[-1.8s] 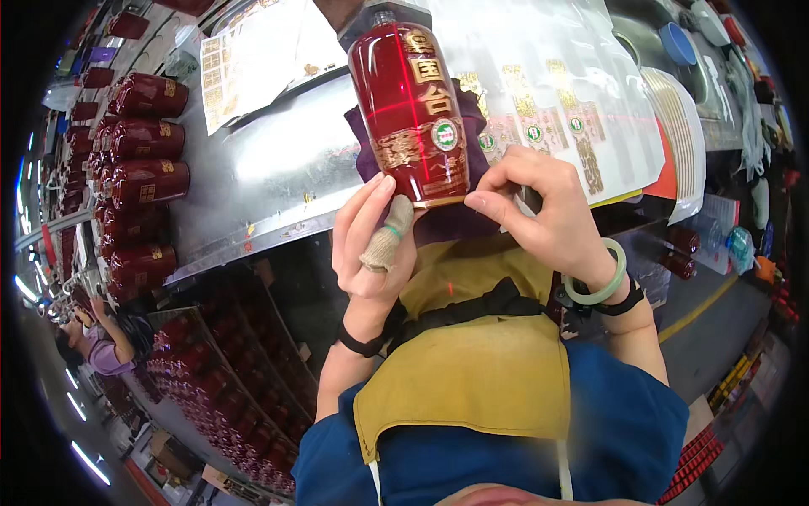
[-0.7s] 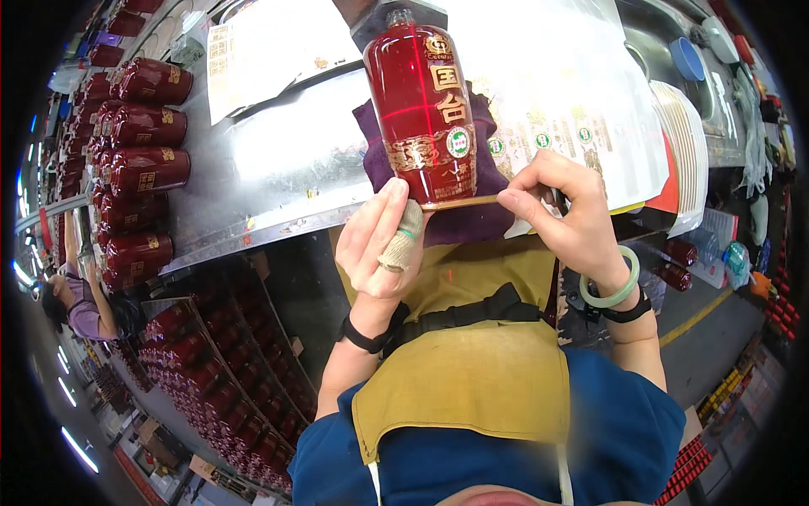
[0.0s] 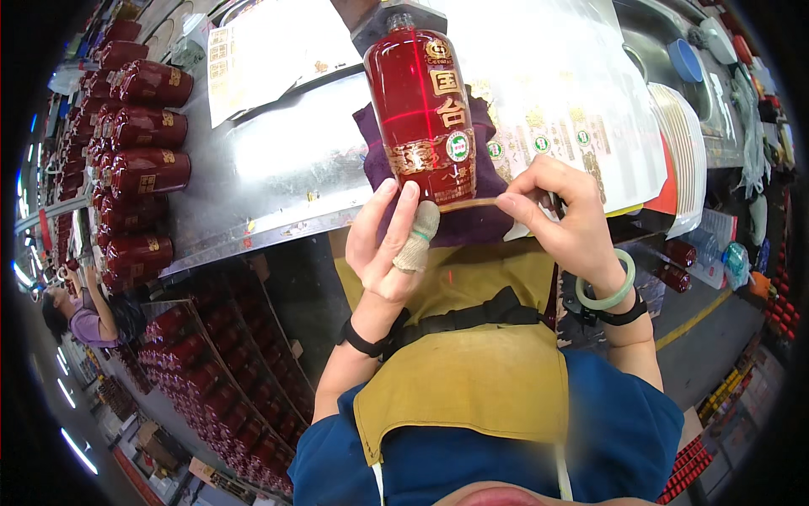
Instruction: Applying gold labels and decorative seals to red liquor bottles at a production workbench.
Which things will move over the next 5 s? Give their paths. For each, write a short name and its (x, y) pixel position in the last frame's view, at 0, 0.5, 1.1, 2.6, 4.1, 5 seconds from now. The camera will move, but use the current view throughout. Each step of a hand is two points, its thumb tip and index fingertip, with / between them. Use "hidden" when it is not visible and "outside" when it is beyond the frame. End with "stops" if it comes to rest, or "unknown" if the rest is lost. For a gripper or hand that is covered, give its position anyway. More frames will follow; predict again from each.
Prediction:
dark scraper card: (555, 205) (542, 200) (539, 201) (533, 193) (530, 195) (524, 198)
left hand: (414, 207)/(420, 196) (415, 203)/(407, 188) (432, 203)/(430, 195) (437, 205)/(448, 195) (426, 204)/(436, 194) (409, 209)/(423, 201)
right hand: (502, 203)/(513, 198) (488, 200)/(501, 196) (483, 201)/(497, 196) (481, 195)/(495, 192) (478, 196)/(490, 193) unknown

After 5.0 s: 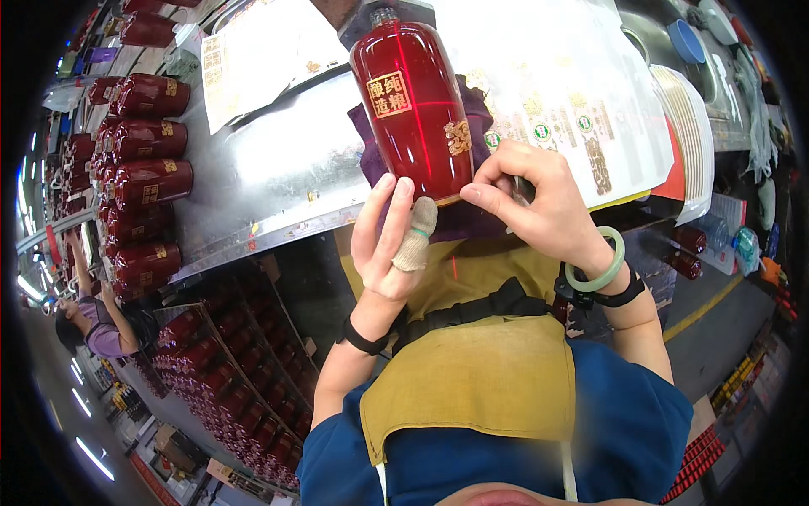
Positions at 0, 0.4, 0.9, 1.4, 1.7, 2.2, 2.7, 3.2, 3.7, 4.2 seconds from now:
thin gold decal strip: (456, 197) (454, 197) (440, 202) (438, 203) (449, 199) (436, 198) (430, 196) (430, 198) (427, 198) (424, 198)
dark scraper card: (524, 188) (521, 190) (510, 183) (504, 184) (510, 183) (516, 196) (479, 216) stops
left hand: (408, 205)/(420, 196) (423, 202)/(435, 195) (413, 199)/(407, 188) (415, 201)/(411, 190) (429, 200)/(419, 187) (443, 196)/(423, 172) (420, 191)/(395, 145) (411, 189)/(396, 152) (425, 193)/(436, 158) (399, 197)/(376, 162)

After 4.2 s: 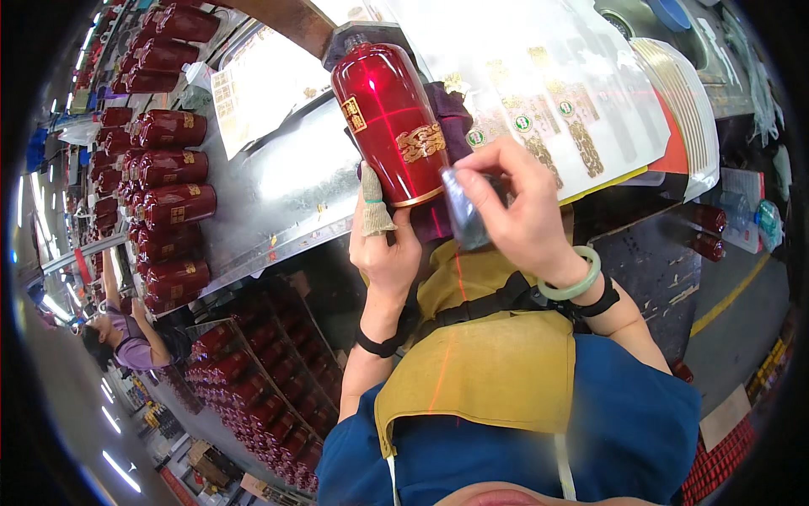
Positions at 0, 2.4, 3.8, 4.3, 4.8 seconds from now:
red liquor bottle with gold lettering: (389, 121) (709, 274) hidden hidden hidden
red liquor bottle with gold lettering: hidden hidden (129, 192) (140, 185) (62, 207)
left hand: (397, 201)/(369, 171) (254, 111)/(243, 85) (105, 191)/(98, 192) (128, 187)/(129, 182) (41, 205)/(43, 210)
right hand: (470, 174)/(475, 168) (710, 281)/(710, 282) unknown

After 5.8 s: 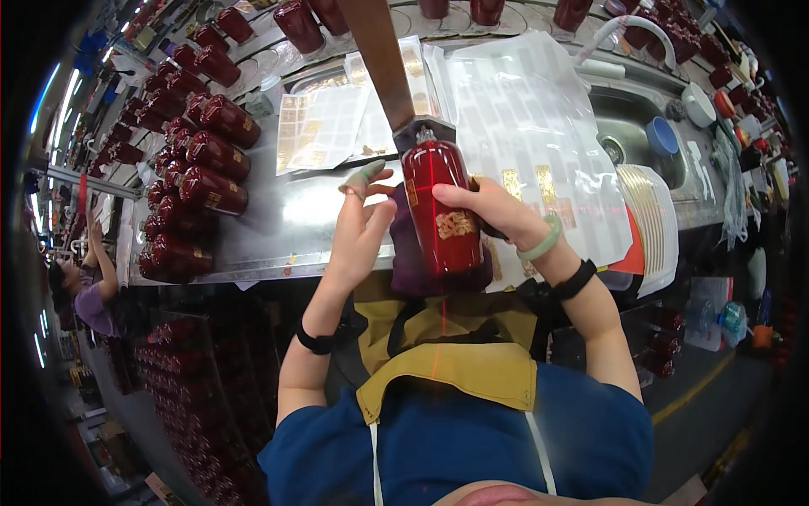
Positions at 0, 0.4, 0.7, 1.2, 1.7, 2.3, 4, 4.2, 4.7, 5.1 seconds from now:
red liquor bottle with gold lettering: (441, 206) (428, 197) (422, 200) (418, 205) (416, 206) (417, 205) (431, 198) stops
thin gold decal strip: hidden hidden hidden hidden hidden hidden (651, 211) (557, 235) (447, 253) (456, 263)
dark scraper card: (489, 225) (471, 182) hidden hidden hidden hidden hidden hidden hidden (504, 265)
left hand: (393, 200)/(382, 165) (444, 252)/(408, 198) (433, 253)/(401, 200) (427, 256)/(398, 202) (426, 256)/(397, 203) (428, 253)/(400, 201) (444, 253)/(404, 195) (438, 254)/(406, 198) (420, 260)/(404, 205) (437, 260)/(402, 208)
right hand: (437, 191)/(432, 203) (451, 188)/(465, 169) (616, 141)/(613, 139) (609, 126)/(607, 124) (638, 227)/(637, 202) (639, 241)/(641, 214) (657, 197)/(650, 194) (565, 236)/(558, 231) (467, 262)/(449, 254) (473, 261)/(470, 251)

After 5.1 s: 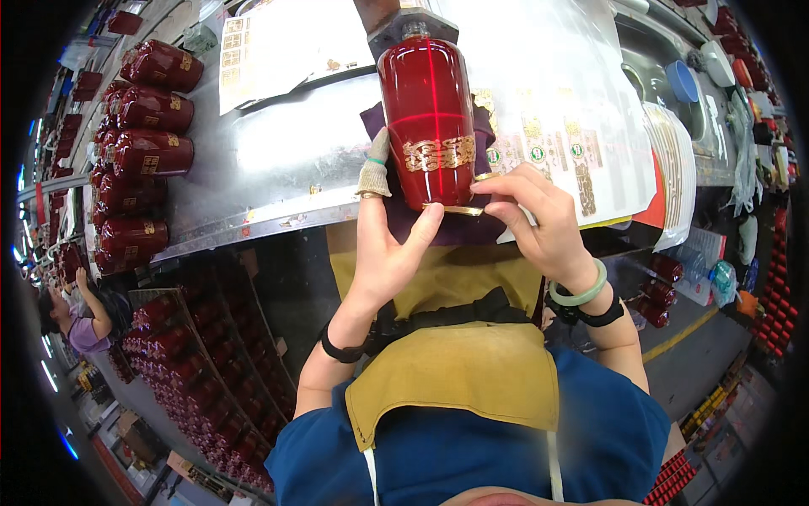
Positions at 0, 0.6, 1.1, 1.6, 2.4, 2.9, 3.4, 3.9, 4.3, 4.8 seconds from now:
thin gold decal strip: (463, 210) (451, 206) stops
dark scraper card: (528, 215) (514, 207) (512, 209) (513, 209) (512, 210) (512, 211) (510, 210) (509, 211) (510, 210) (516, 214)
right hand: (485, 208)/(482, 194) (466, 205)/(478, 203) stops

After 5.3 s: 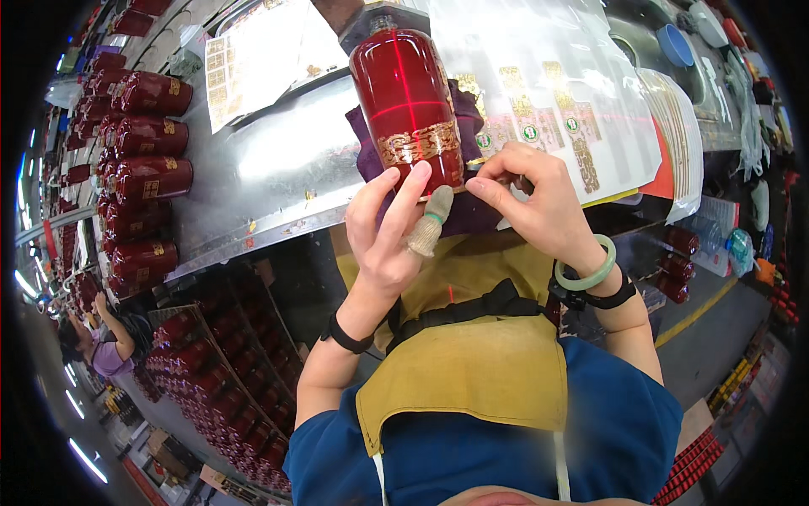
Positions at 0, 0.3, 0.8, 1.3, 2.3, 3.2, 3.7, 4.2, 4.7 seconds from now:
left hand: (425, 198)/(429, 193) (415, 192)/(410, 184) (424, 196)/(430, 188) (404, 197)/(397, 186) (406, 201)/(412, 191) (411, 198)/(420, 188) (409, 197)/(404, 182) (419, 190)/(412, 181) (422, 196)/(427, 188)

